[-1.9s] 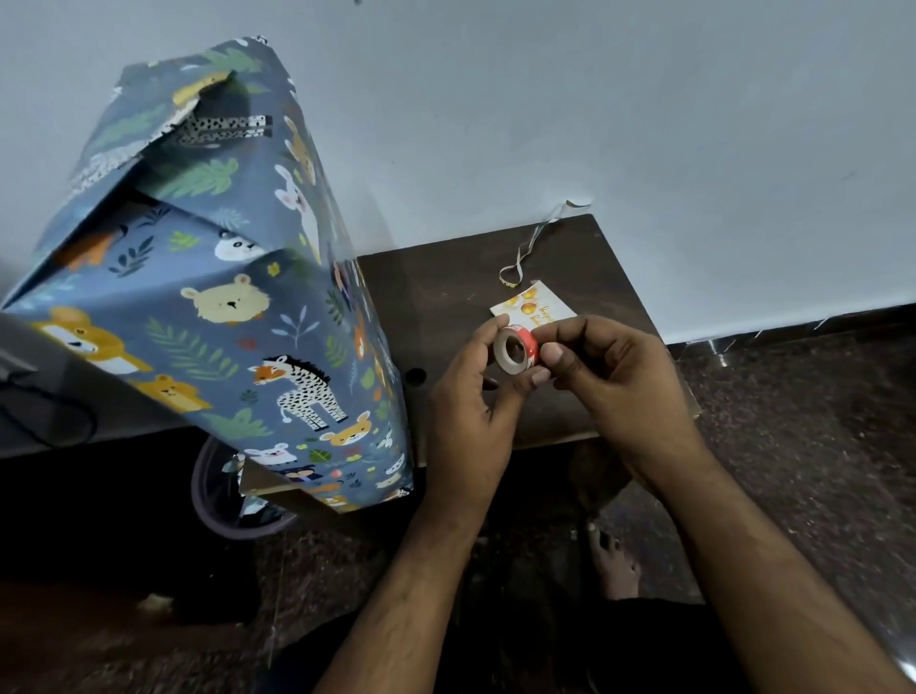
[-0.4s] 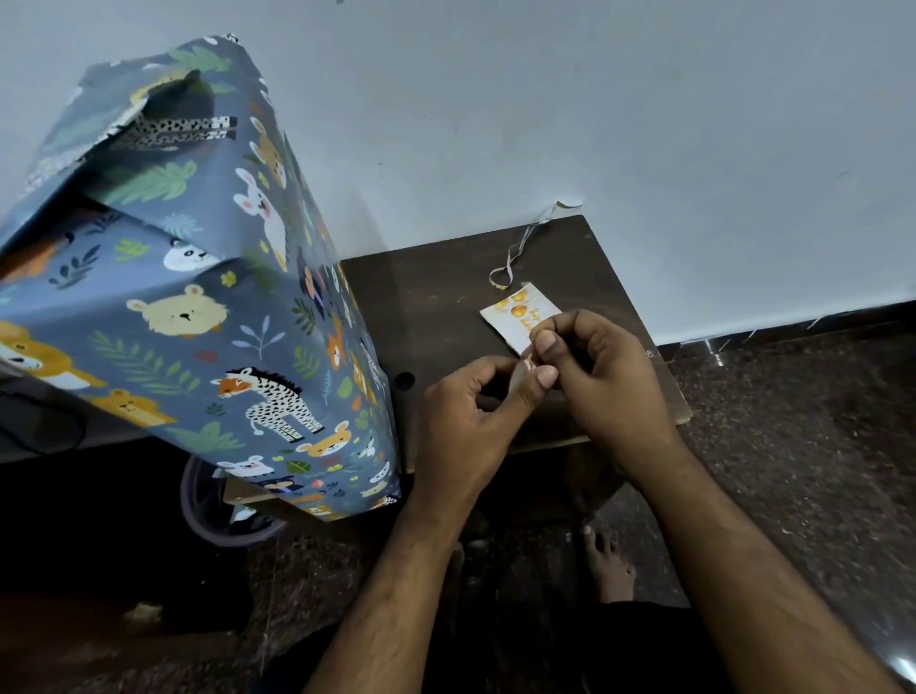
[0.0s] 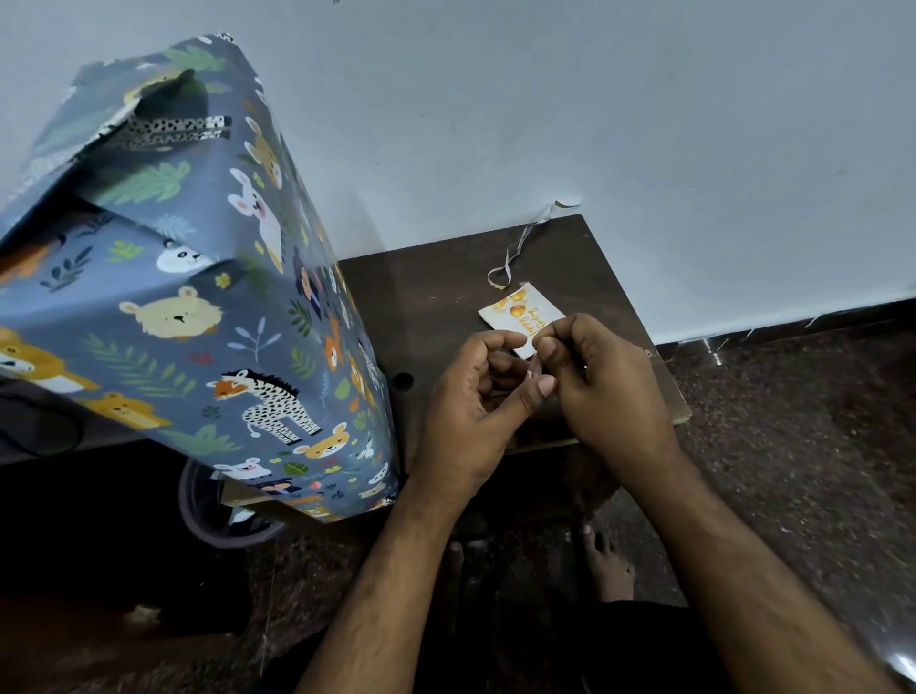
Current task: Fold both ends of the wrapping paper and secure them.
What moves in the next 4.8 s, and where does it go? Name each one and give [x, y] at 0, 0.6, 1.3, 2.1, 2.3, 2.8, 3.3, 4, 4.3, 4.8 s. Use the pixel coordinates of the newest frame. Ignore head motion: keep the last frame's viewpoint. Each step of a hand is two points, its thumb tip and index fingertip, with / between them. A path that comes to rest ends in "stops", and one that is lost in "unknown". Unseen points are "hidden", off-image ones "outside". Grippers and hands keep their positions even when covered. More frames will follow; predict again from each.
small tape roll with red core: [531, 376] [528, 382] [518, 382] [526, 390] [524, 389] [498, 381] [497, 379] [509, 388] stops
yellow-handled scissors: hidden [597, 364] [592, 377] [582, 404] [584, 401] [570, 383] [572, 402] [579, 408] stops
left hand: [548, 383]/[524, 344] [542, 383]/[534, 353] [545, 378]/[531, 349] [549, 392]/[533, 348] [545, 389]/[531, 347] [517, 382]/[510, 339] [515, 387]/[514, 338] [527, 398]/[528, 349] stops
right hand: [547, 344]/[540, 348] [548, 340]/[540, 339] [605, 377]/[604, 365] [596, 405]/[594, 386] [588, 394]/[602, 388] [568, 395]/[571, 366] [575, 419]/[564, 395] [585, 427]/[568, 401] [587, 423]/[570, 399] [592, 424]/[573, 403]

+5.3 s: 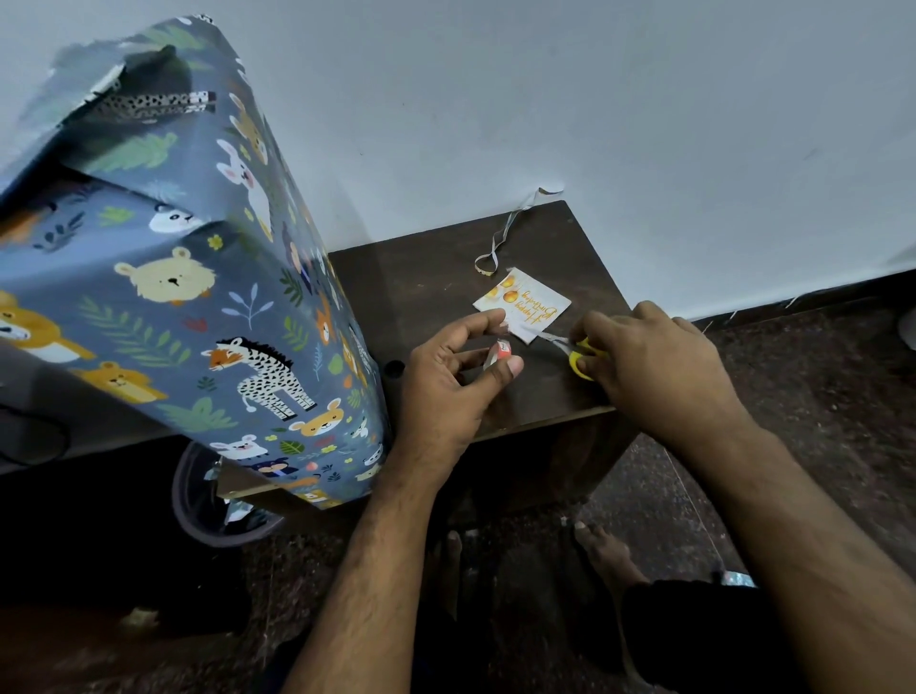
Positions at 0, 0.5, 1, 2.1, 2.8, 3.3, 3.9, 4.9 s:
small tape roll with red core: [497, 355] [520, 363] [524, 367] [512, 360] [487, 377] stops
yellow-handled scissors: [572, 351] [587, 350] [601, 350] stops
left hand: [518, 363]/[501, 315] [535, 375]/[514, 303] [541, 379]/[508, 308] [504, 394]/[487, 322] [142, 274]/[64, 170] [147, 285]/[97, 171] [182, 297]/[114, 146] [129, 322]/[133, 203]
right hand: [579, 355]/[578, 339] [534, 322]/[531, 340] [543, 331]/[543, 332] [519, 304]/[502, 304] outside [84, 147]/[35, 106] [122, 150]/[86, 161] [262, 299]/[219, 164]

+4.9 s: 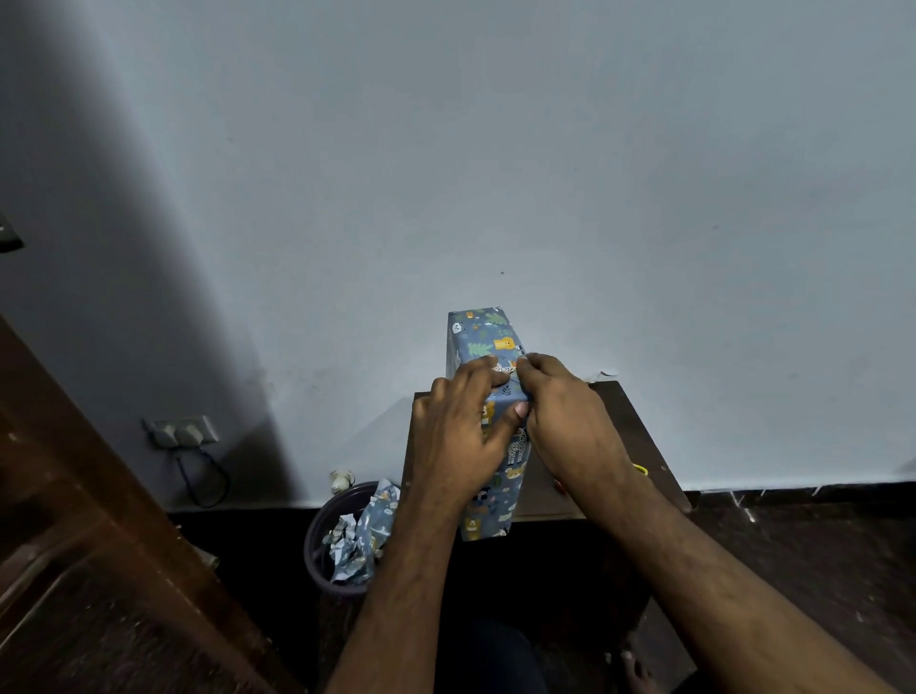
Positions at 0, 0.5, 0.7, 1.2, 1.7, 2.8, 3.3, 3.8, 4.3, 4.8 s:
small tape roll with red core: [558, 485] [558, 485] [558, 485] [558, 485] [566, 479] [573, 475] [579, 471] [584, 467] [586, 466] [584, 474]
left hand: [520, 403]/[507, 374] [524, 406]/[498, 362] [544, 415]/[527, 378] [611, 474]/[603, 447] [562, 503]/[545, 459] [560, 468]/[571, 462] [574, 470]/[584, 461] [577, 472]/[584, 462] [583, 474]/[588, 463] [588, 474]/[577, 459]
right hand: [528, 404]/[516, 364] [539, 386]/[521, 349] [562, 388]/[545, 349] [632, 440]/[616, 420] [558, 495]/[569, 459] [579, 464]/[580, 460] [591, 460]/[591, 462] [597, 457]/[597, 460] [605, 442]/[598, 452] [591, 453]/[589, 462]

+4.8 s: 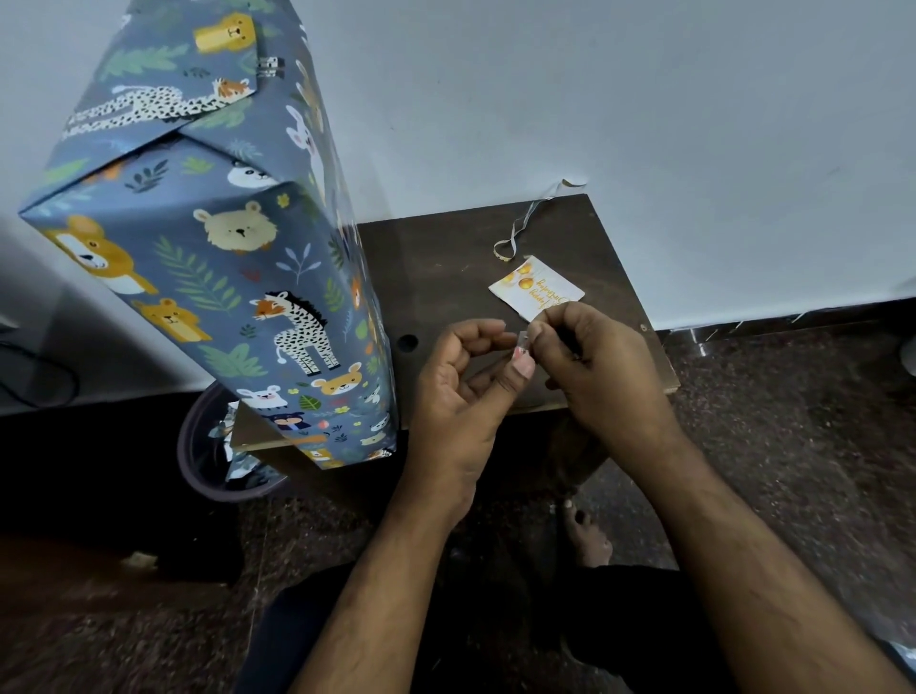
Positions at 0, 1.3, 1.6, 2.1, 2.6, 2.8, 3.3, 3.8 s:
small tape roll with red core: [521, 358] [513, 363] [514, 369] [495, 362] [499, 369] [506, 372] [519, 379] [519, 377]
yellow-handled scissors: hidden [574, 351] [575, 358] [558, 374] [572, 398] [577, 399] [583, 399] [586, 396]
left hand: [526, 364]/[508, 337] [520, 365]/[521, 341] [525, 368]/[522, 342] [506, 359]/[504, 332] [506, 369]/[511, 340] [511, 373]/[518, 342] [520, 381]/[531, 347] [518, 377]/[528, 347]
right hand: [533, 325]/[530, 340] [604, 364]/[576, 349] [583, 363]/[594, 344] [557, 381]/[552, 365] [577, 408]/[557, 385] [581, 410]/[560, 385] [589, 410]/[566, 383] [592, 406]/[567, 384]

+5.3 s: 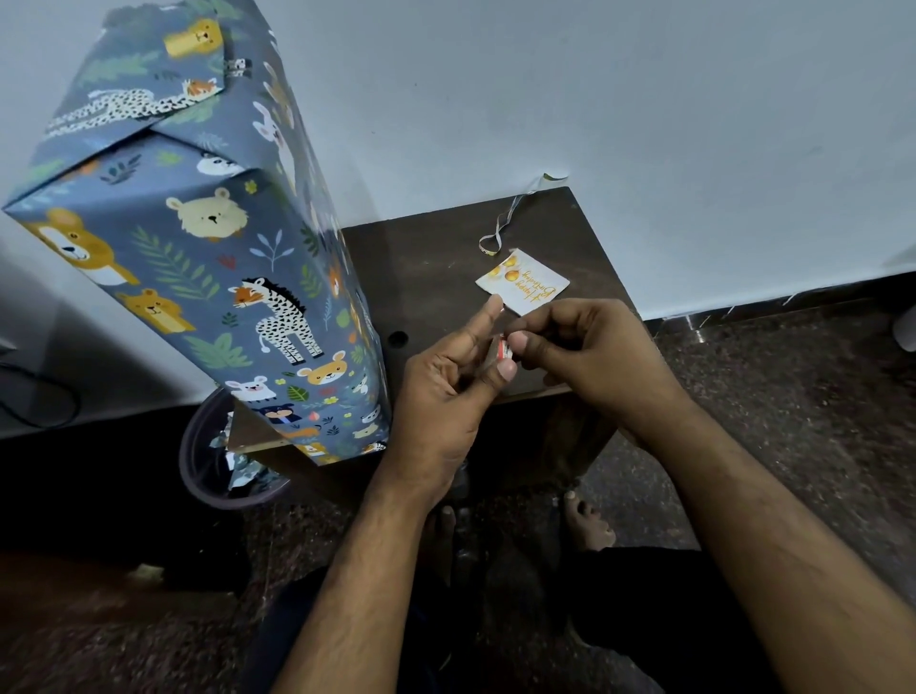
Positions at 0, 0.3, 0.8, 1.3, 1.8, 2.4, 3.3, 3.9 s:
small tape roll with red core: [501, 352] [505, 362] [510, 348] [486, 339] [494, 345] [546, 338] [541, 350] [541, 350]
left hand: [508, 367]/[493, 307] [508, 379]/[495, 313] [509, 372]/[493, 298] [491, 345]/[472, 285] [480, 338]/[471, 290] [485, 340]/[499, 318] [466, 307]/[515, 295] [412, 382]/[430, 325]
right hand: [511, 338]/[508, 338] [519, 346]/[519, 350] [538, 323]/[540, 325] [510, 332]/[516, 334] [498, 363]/[496, 345] [560, 342]/[543, 333] [523, 294]/[522, 306] [484, 247]/[475, 279]

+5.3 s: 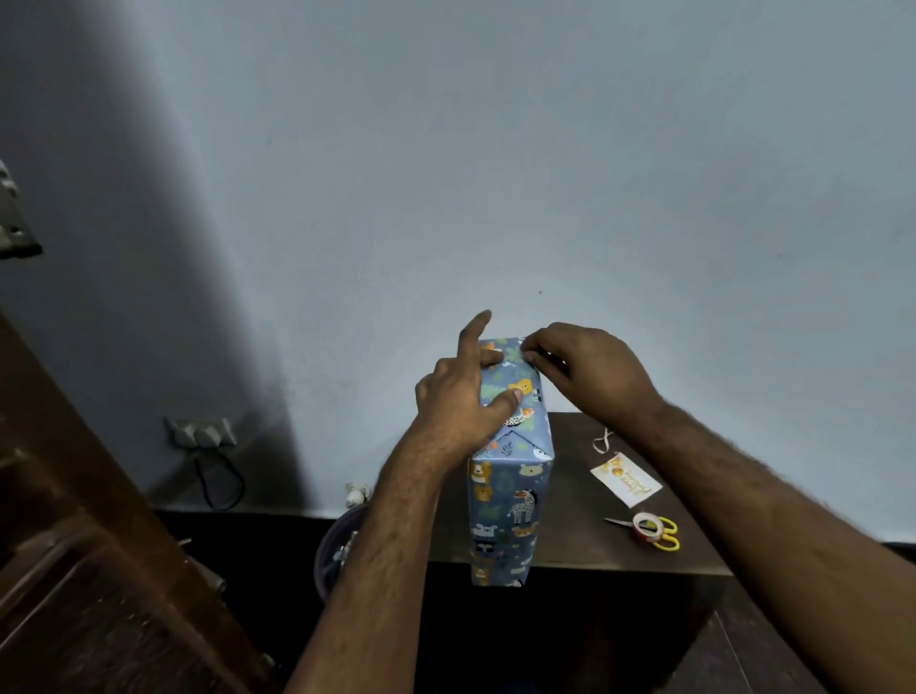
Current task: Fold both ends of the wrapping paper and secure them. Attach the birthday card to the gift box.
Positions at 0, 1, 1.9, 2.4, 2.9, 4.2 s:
gift box wrapped in blue animal-print paper: [510, 458] [510, 458] [510, 458] [510, 458] [555, 470] [492, 485]
left hand: [515, 391]/[487, 314] [513, 403]/[498, 350] [517, 400]/[507, 377] [511, 400]/[504, 377] [551, 450]/[539, 412] [519, 516]/[525, 529]
right hand: [531, 351]/[526, 352] [556, 374]/[532, 372] [558, 367]/[523, 360] [565, 384]/[537, 370] [596, 412]/[582, 410] [580, 482]/[575, 487]

